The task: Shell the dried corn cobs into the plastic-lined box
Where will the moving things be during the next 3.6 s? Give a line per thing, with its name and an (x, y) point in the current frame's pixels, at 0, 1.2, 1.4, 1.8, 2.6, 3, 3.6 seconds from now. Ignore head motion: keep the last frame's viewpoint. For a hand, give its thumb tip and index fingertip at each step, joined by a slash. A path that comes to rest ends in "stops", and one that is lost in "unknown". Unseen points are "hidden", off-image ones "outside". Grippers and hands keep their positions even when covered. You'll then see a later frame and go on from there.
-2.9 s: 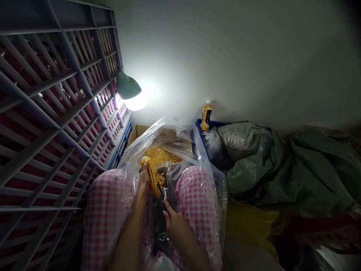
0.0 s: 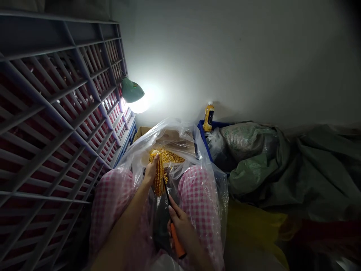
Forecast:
dried yellow corn cob: (159, 173) (154, 163) (153, 162) (152, 162) (153, 163) (153, 165) hidden
orange-handled shelling tool: (173, 222) (165, 210) (166, 213) (167, 211) (167, 212) (169, 209) (172, 204)
left hand: (158, 155)/(161, 162) (154, 144)/(159, 153) (151, 142)/(158, 152) (152, 142)/(157, 151) (156, 145)/(158, 154) (157, 148)/(159, 157) unknown
right hand: (168, 204)/(169, 198) (162, 192)/(163, 186) (164, 193)/(165, 187) (164, 190)/(163, 187) (163, 194)/(160, 190) (161, 200)/(163, 190) (171, 189)/(169, 207)

